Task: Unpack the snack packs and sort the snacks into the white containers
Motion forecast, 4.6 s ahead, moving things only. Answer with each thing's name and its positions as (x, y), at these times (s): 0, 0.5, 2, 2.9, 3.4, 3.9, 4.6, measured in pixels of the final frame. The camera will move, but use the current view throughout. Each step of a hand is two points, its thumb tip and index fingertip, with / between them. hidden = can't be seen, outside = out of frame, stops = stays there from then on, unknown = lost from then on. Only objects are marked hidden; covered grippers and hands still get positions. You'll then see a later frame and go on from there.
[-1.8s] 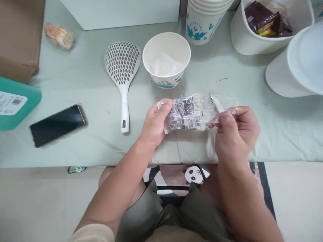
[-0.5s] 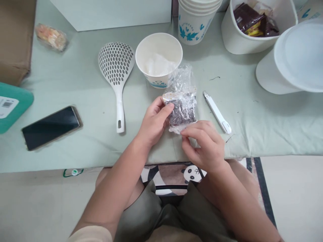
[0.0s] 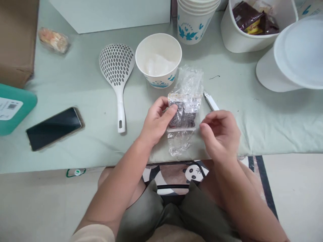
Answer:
dark brown and white snack packet: (183, 112) (185, 117) (192, 118) (183, 128) (188, 128) (182, 126) (185, 126)
clear plastic wrap: (184, 110) (186, 114) (187, 124) (178, 129) (179, 126) (174, 127) (175, 122)
left hand: (179, 104)/(171, 109) (180, 106)/(174, 110) (162, 111)/(159, 115) (169, 112)/(166, 119) (162, 98)/(156, 108) (156, 101)/(155, 110) (147, 104)/(147, 110)
right hand: (197, 126)/(201, 128) (196, 123)/(199, 112) (202, 122)/(205, 120) (192, 125)/(196, 114) (209, 116)/(206, 121) (181, 134)/(175, 127) (210, 124)/(207, 126)

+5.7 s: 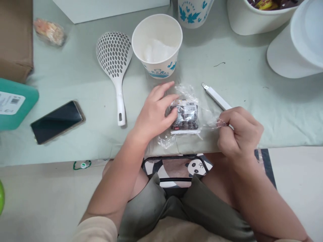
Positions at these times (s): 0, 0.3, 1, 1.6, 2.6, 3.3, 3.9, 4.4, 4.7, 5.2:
clear plastic wrap: (185, 117) (188, 117) (184, 122) (185, 118) (188, 115) (178, 117) stops
left hand: (173, 109)/(181, 100) (171, 107)/(176, 92) (180, 114)/(184, 106) (182, 117)/(187, 96) (183, 124)/(184, 100) (165, 125)/(168, 102) (171, 129)/(177, 121) (155, 133)/(148, 133) (153, 142)/(143, 137) (147, 143)/(140, 146)
right hand: (225, 127)/(219, 130) (233, 128)/(226, 133) (209, 126)/(196, 121) (209, 118)/(211, 98) (217, 119)/(217, 98) (206, 122)/(204, 100) (198, 140)/(187, 141) (194, 134)/(193, 133) (194, 133)/(192, 132) (195, 131)/(193, 131)

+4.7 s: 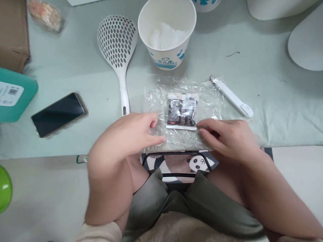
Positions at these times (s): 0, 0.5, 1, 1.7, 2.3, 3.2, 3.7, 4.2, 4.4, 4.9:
dark brown and white snack packet: (182, 112) (182, 112) (180, 113) (184, 113) (184, 118) (234, 106) outside outside stops
left hand: (159, 137)/(148, 131) (152, 138)/(145, 141) (176, 114)/(182, 101) (178, 106)/(179, 92) (175, 102)/(179, 92) (192, 124)/(197, 108) (194, 130)/(198, 111) (193, 123)/(198, 106) (195, 121)/(198, 104) (179, 108)/(181, 91)
right hand: (202, 128)/(199, 127) (203, 126)/(200, 127) (185, 124)/(182, 114) (182, 127)/(184, 104) (197, 117)/(196, 106) (263, 99)/(266, 91) outside outside outside (218, 105)/(220, 98)

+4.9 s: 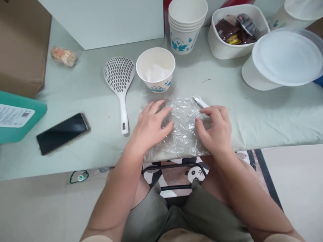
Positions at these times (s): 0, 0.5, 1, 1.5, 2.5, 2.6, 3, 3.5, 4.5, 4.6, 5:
clear plastic wrap: (178, 128) (173, 139) (175, 137) (177, 133) (179, 132) (179, 131) (175, 132) (173, 115) (174, 112) (174, 111) (173, 118)
left hand: (169, 122)/(171, 108) (165, 133)/(165, 124) (170, 127)/(165, 110) (169, 126)/(160, 109) (168, 123)/(163, 104) (167, 122)/(164, 101) (167, 126)/(163, 123) (150, 96)/(146, 104) (149, 109)/(143, 108) (147, 110)/(139, 108) (147, 114)/(142, 115)
right hand: (199, 118)/(200, 113) (189, 124)/(187, 115) (190, 123)/(189, 112) (195, 122)/(195, 107) (197, 105)/(194, 96) (194, 100)/(191, 96) (186, 103)/(185, 104) (192, 108)/(186, 109) (197, 106)/(195, 97) (198, 106)/(194, 102) (198, 111)/(201, 112)

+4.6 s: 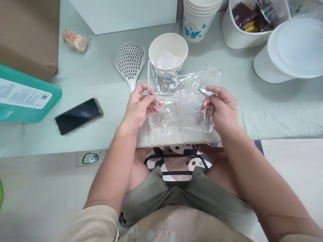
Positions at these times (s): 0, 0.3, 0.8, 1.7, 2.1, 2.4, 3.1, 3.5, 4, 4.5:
clear plastic wrap: (182, 99) (180, 106) (178, 105) (180, 103) (182, 102) (185, 102) (184, 101) (184, 98) (183, 99) (181, 95)
left hand: (158, 95)/(150, 94) (157, 100)/(153, 101) (153, 89)/(155, 91) (164, 99)/(162, 94) (157, 96)/(160, 92) (169, 105)/(167, 89) (164, 95)/(163, 91) (164, 97)/(160, 91) (152, 84)/(155, 96) (160, 99)/(155, 90)
right hand: (207, 94)/(203, 91) (206, 99)/(209, 100) unknown

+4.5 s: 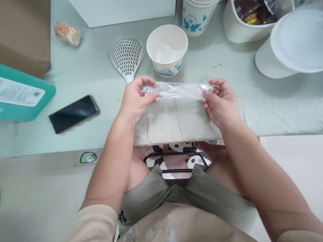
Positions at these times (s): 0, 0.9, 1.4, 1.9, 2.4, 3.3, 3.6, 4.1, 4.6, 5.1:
clear plastic wrap: (180, 91) (181, 114) (172, 101) (179, 91) (182, 91) (179, 92) (180, 91) (175, 104) (178, 115) (160, 104)
left hand: (158, 95)/(153, 86) (167, 108)/(174, 98) (153, 87)/(151, 84) (160, 90)/(152, 84) (160, 95)/(158, 90) (157, 87)/(152, 81) (149, 78)/(147, 81) (158, 85)/(146, 72) (174, 97)/(170, 80) (147, 68)/(129, 65)
right hand: (200, 92)/(208, 86) (180, 120)/(174, 98) (183, 119)/(181, 107) (195, 95)/(201, 94) (200, 88)/(204, 87) (214, 81)/(213, 95) (206, 88)/(208, 93) (200, 95)/(193, 93) (169, 120)/(172, 126) (169, 126)/(171, 133)

